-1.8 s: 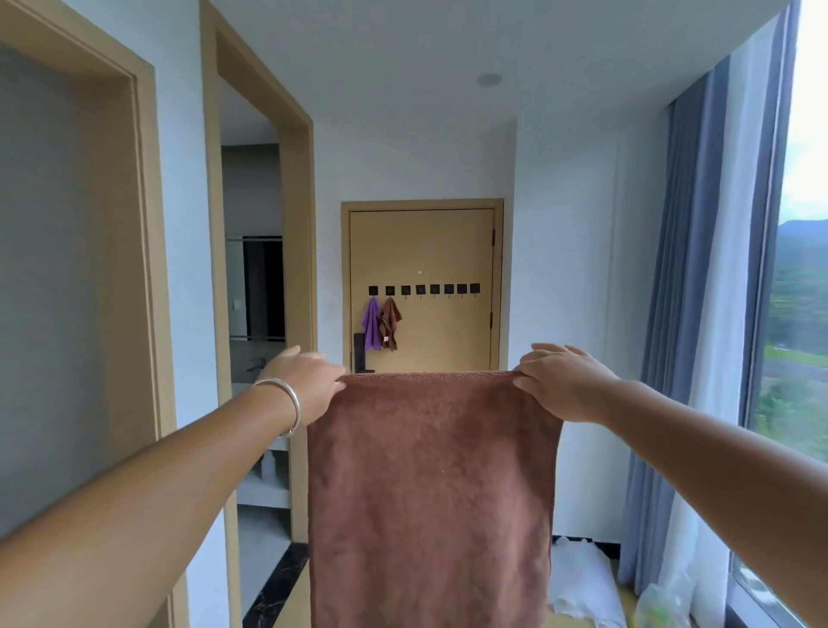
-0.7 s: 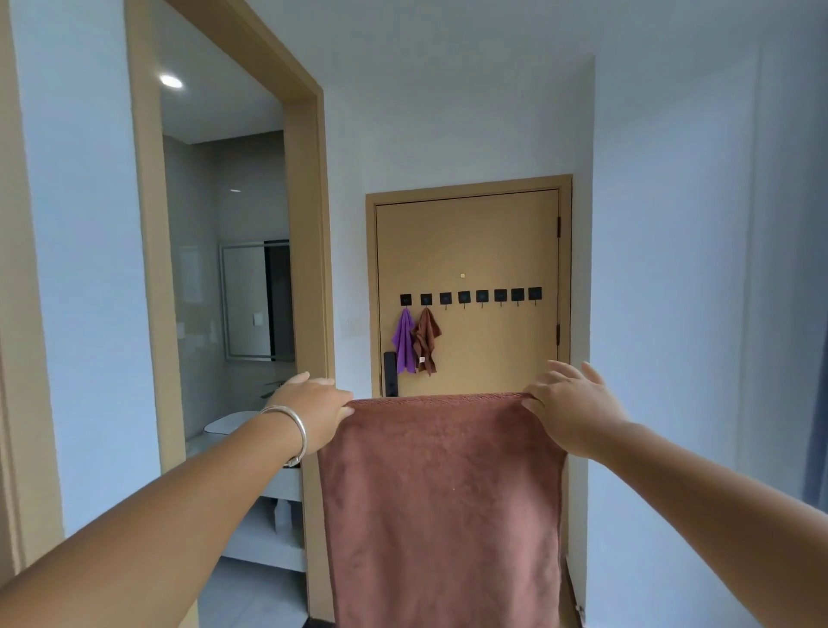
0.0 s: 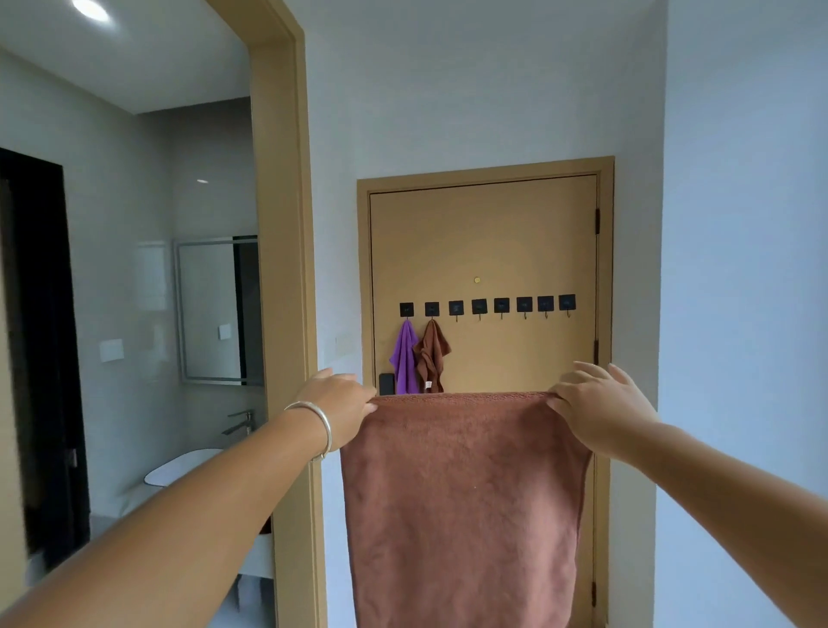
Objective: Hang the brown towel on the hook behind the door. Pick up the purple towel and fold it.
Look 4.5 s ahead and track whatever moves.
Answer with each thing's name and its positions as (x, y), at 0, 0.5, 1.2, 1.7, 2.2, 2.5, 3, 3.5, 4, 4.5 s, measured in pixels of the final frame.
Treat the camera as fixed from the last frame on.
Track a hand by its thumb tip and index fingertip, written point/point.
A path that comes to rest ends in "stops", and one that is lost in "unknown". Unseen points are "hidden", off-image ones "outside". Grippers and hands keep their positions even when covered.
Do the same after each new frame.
brown towel: (466, 510) (470, 417) (447, 373) (445, 355) (450, 344) (453, 340) (456, 348) (456, 343) (456, 343) hidden
left hand: (370, 396)/(364, 405) (406, 357)/(404, 364) (414, 334)/(413, 333) (416, 327)/(425, 329) (429, 315)/(435, 312) (429, 319)/(442, 312) (452, 344)/(451, 342) (475, 308)/(476, 302) (537, 317)/(539, 301) (570, 330)/(579, 311)
right hand: (552, 395)/(541, 392) (523, 354)/(516, 352) (489, 331)/(490, 335) (482, 323)/(480, 328) (478, 315)/(465, 314) (472, 314)/(465, 312) (464, 339)/(459, 328) (499, 318)/(497, 309) (553, 320)/(559, 306) (584, 335)/(596, 317)

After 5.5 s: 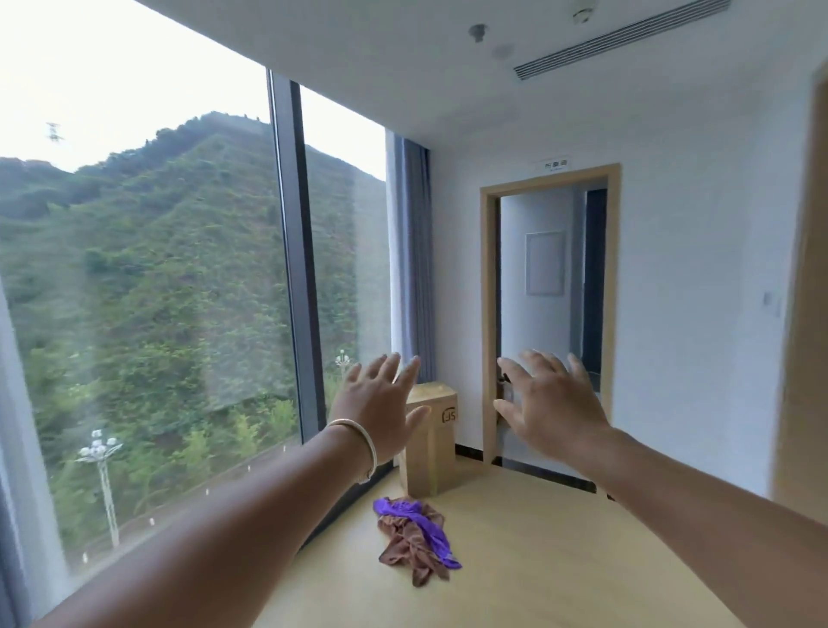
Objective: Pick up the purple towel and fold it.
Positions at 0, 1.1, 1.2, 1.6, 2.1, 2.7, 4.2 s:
left hand: (431, 401)/(418, 346) (583, 351)/(576, 324) (583, 349)/(578, 323) (590, 342)/(586, 321) (608, 324)/(604, 307) (612, 318)/(610, 304) (445, 357)/(434, 350)
right hand: (495, 395)/(499, 353) (633, 352)/(643, 333) (631, 351)/(641, 332) (633, 344)/(642, 328) (641, 326)/(648, 313) (641, 319)/(646, 309) (453, 348)/(444, 344)

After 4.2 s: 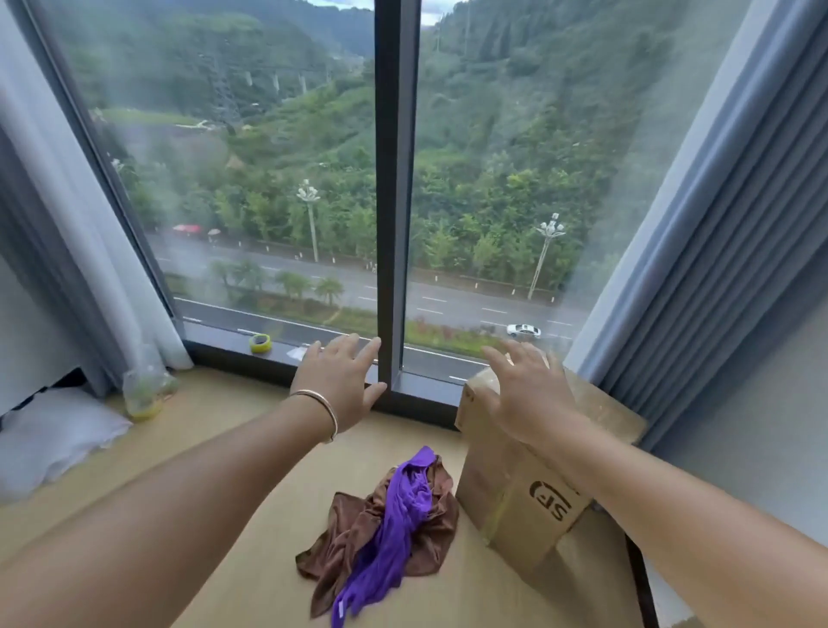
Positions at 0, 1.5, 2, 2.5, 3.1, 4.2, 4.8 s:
purple towel: (391, 537) (391, 537) (376, 523) (319, 532) (164, 607) outside outside
left hand: (384, 378)/(378, 331) outside/(334, 611) (329, 564)/(331, 561) (266, 517)/(261, 523) (87, 618)/(89, 613) outside outside
right hand: (476, 380)/(482, 342) (361, 605)/(365, 590) (352, 566)/(353, 543) (280, 524)/(281, 521) (95, 584)/(90, 592) outside outside

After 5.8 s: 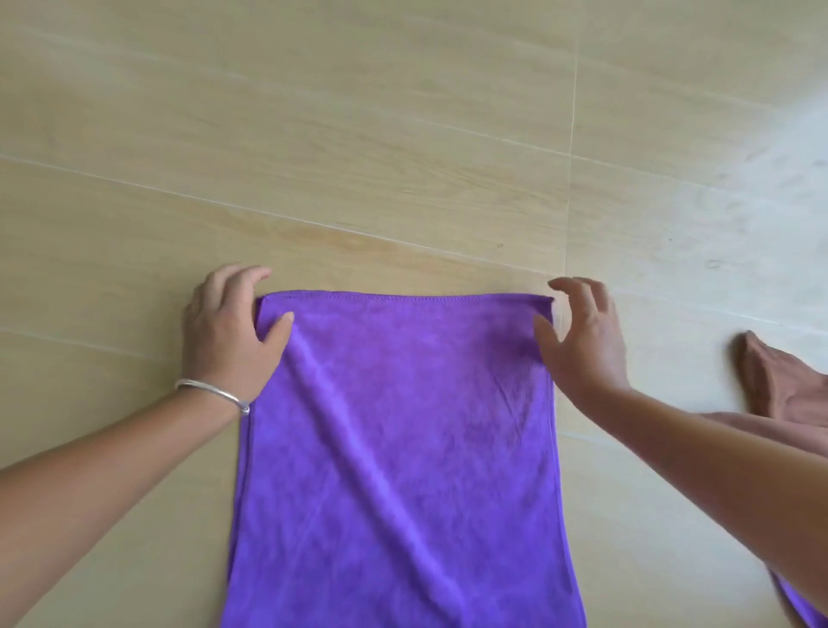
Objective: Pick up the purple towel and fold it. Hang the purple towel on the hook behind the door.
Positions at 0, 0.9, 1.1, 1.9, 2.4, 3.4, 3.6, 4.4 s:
purple towel: (404, 460) (407, 340) (408, 351) (471, 353) hidden hidden hidden hidden
left hand: (285, 311)/(268, 275) (350, 442)/(353, 376) (320, 500)/(324, 428) (171, 409)/(210, 324) unknown
right hand: (538, 317)/(549, 286) (451, 492)/(432, 422) (474, 503)/(458, 444) (755, 415)/(692, 327) unknown

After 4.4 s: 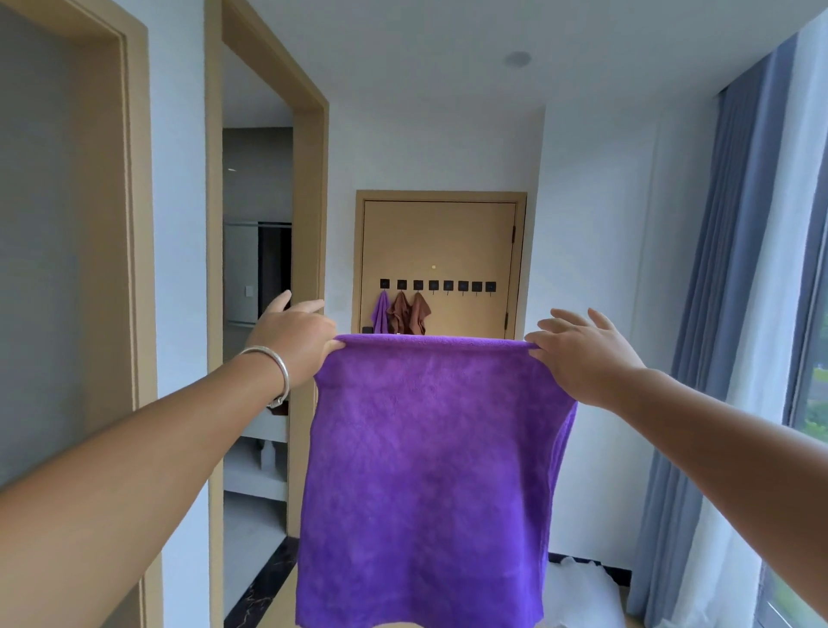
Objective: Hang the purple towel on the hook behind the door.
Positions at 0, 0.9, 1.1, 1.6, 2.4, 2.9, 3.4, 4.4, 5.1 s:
purple towel: (430, 479) (407, 383) (417, 366) (409, 346) (402, 331) (420, 322) (423, 320) (427, 308) (429, 313)
left hand: (342, 335)/(335, 346) (361, 325)/(355, 331) (374, 316)/(366, 321) (376, 306)/(371, 309) (380, 304)/(377, 305) (399, 296)/(396, 296) (407, 295)/(406, 296) (414, 290)/(425, 285) (422, 306)/(426, 305)
right hand: (535, 351)/(523, 338) (462, 332)/(460, 328) (464, 320)/(460, 315) (450, 312)/(447, 308) (436, 308)/(435, 306) (447, 298)/(447, 297) (449, 299)/(449, 298) (448, 292)/(439, 288) (440, 305)/(438, 303)

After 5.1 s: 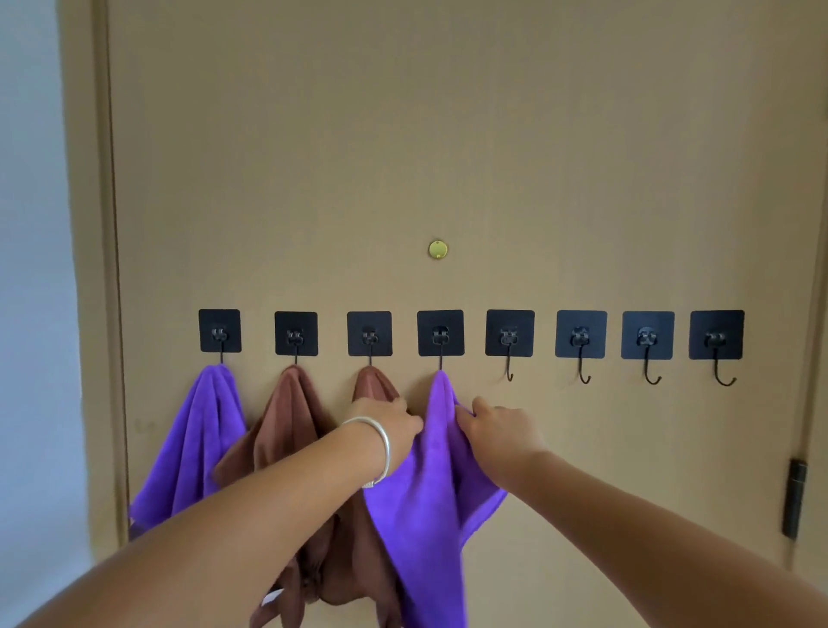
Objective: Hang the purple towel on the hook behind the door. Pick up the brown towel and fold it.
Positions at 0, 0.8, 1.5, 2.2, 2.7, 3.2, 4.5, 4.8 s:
purple towel: (433, 499) (449, 505) (449, 505) hidden hidden hidden hidden hidden
left hand: (395, 438)/(411, 425) (523, 372)/(526, 328) (805, 410)/(809, 341) unknown
right hand: (477, 428)/(462, 409) (586, 381)/(576, 354) outside unknown

